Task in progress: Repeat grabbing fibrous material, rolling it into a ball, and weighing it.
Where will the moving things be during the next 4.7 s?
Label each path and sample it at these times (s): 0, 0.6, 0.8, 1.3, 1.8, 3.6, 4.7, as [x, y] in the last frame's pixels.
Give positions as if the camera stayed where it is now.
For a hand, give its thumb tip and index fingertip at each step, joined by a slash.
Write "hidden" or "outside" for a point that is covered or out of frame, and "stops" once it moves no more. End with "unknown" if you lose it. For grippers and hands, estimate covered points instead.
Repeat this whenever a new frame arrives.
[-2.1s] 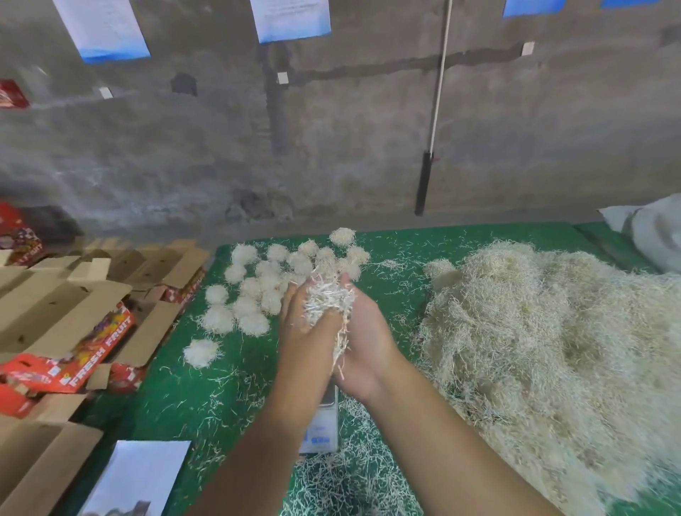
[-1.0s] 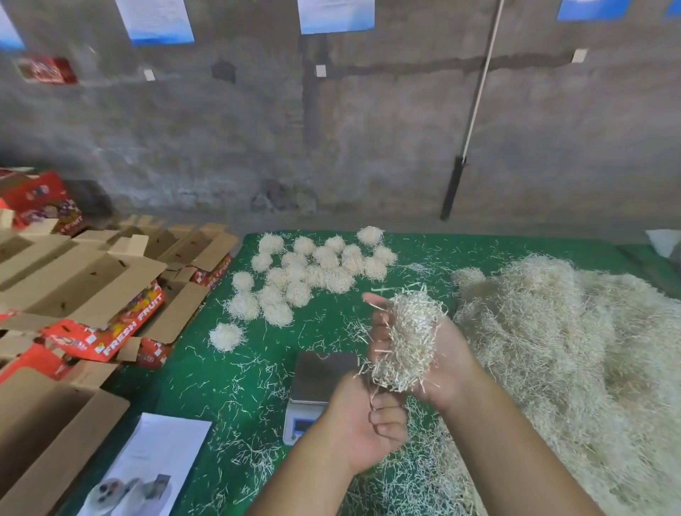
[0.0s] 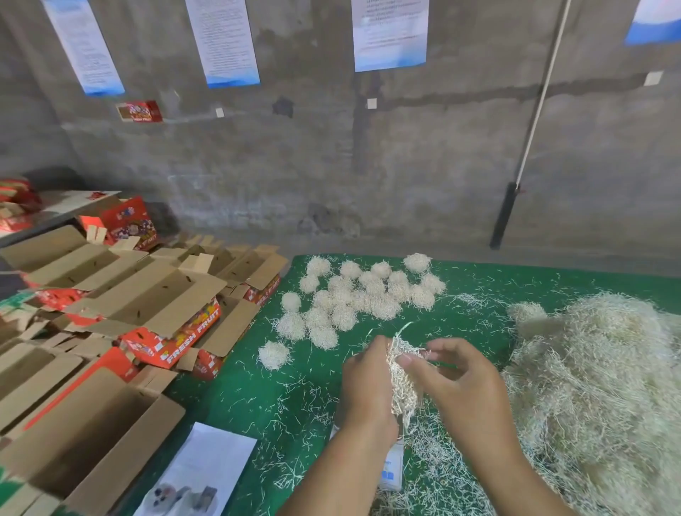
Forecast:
white fiber ball: [402, 378] [388, 383] [420, 385] [435, 372] [395, 360] [367, 390] [367, 390]
left hand: [382, 334]/[385, 347] [370, 343]/[372, 354] [405, 359]/[418, 363] [409, 344]/[424, 350] [380, 326]/[404, 347] [314, 416]/[319, 407] unknown
right hand: [407, 357]/[427, 346] [423, 355]/[428, 347] [426, 347]/[378, 363] [435, 345]/[425, 345] [386, 344]/[384, 324] outside unknown

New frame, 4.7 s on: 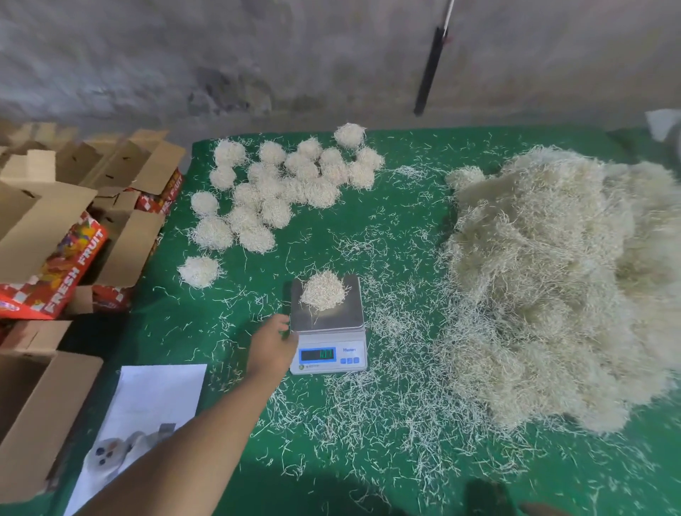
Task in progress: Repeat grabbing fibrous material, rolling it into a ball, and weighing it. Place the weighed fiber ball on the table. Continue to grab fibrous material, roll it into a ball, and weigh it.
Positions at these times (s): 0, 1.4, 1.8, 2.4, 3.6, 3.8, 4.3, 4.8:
white fiber ball: [323, 290] hidden [228, 282] stops
white fiber ball: hidden hidden hidden [495, 377] [579, 323] [560, 312] [520, 290] [472, 275]

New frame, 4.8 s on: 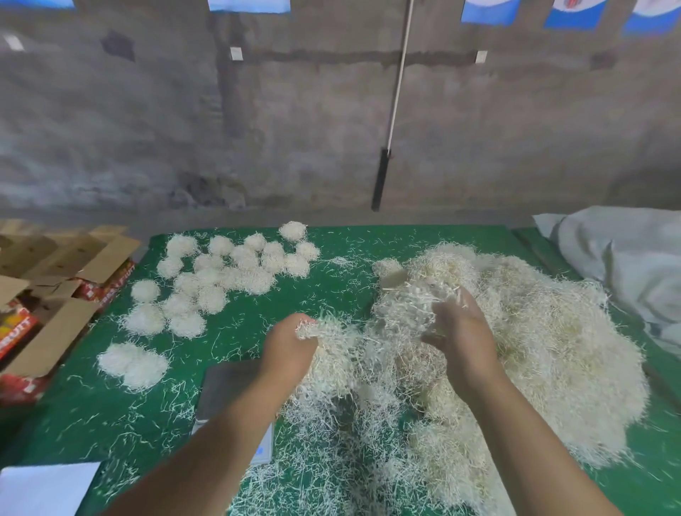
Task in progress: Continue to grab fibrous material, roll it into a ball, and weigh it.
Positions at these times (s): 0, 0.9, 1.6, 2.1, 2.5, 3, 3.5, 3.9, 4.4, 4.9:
white fiber ball: [330, 356] [284, 249] [282, 264] [272, 216] [270, 253] [240, 245] [219, 204] [272, 206] [276, 250] [251, 322]
left hand: [310, 339]/[314, 320] [252, 217]/[258, 221] [245, 218]/[250, 230] [249, 200]/[265, 176] [249, 278]/[300, 281] [185, 183]/[245, 208] [181, 152]/[197, 156] [258, 210]/[241, 147] [240, 257]/[305, 270] [219, 286]/[235, 287]
right hand: [434, 306]/[459, 281] [346, 319]/[352, 300] [287, 240]/[290, 255] [284, 156]/[252, 204] [261, 225]/[250, 224] [227, 234]/[252, 208] [255, 160]/[190, 198] [281, 161]/[247, 191] [253, 223]/[266, 258] [294, 283]/[269, 283]

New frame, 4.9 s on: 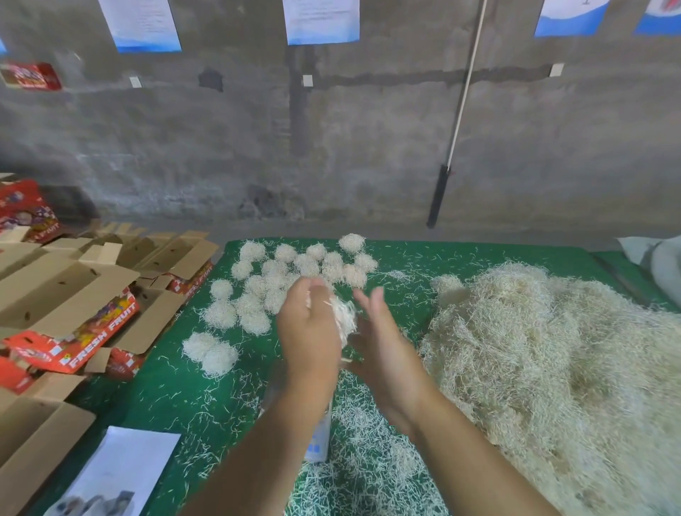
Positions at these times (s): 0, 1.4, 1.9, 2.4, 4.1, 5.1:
white fiber ball: [336, 317] hidden hidden [294, 374] stops

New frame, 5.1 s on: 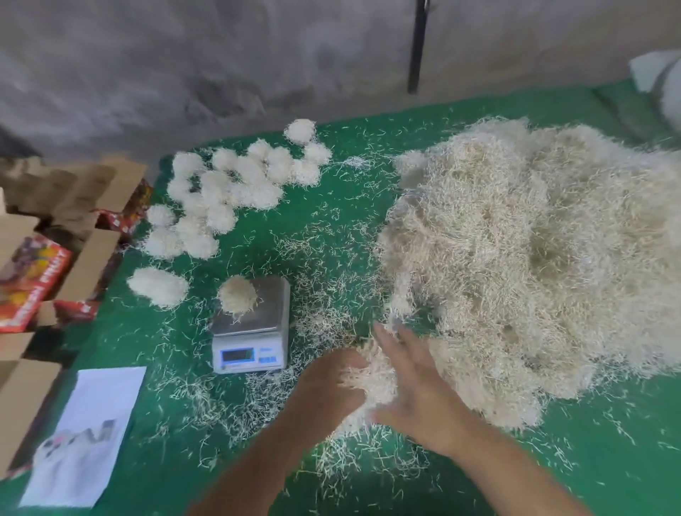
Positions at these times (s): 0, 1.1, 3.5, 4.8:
white fiber ball: [237, 295] [237, 295] [235, 294] [189, 377]
loose tuft of white fibers: [369, 383] [127, 354] hidden hidden
left hand: [360, 397]/[367, 366] [107, 375]/[123, 340] [239, 302]/[236, 284] [153, 367]/[194, 378]
right hand: [371, 413]/[375, 326] [222, 300]/[206, 315] [320, 420]/[319, 420] [198, 309]/[178, 307]

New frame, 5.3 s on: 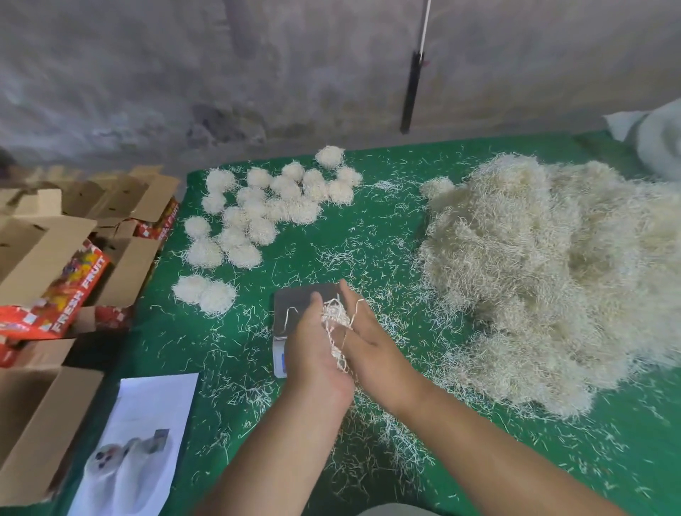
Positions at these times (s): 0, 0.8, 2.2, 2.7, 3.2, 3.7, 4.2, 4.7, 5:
white fiber ball: [335, 322] [329, 341] hidden [305, 301] [305, 301] [305, 301] [314, 297] [349, 321] [336, 334]
left hand: [321, 292]/[336, 298] [306, 318]/[295, 285] unknown
right hand: [327, 320]/[340, 279] [319, 289]/[298, 304] unknown

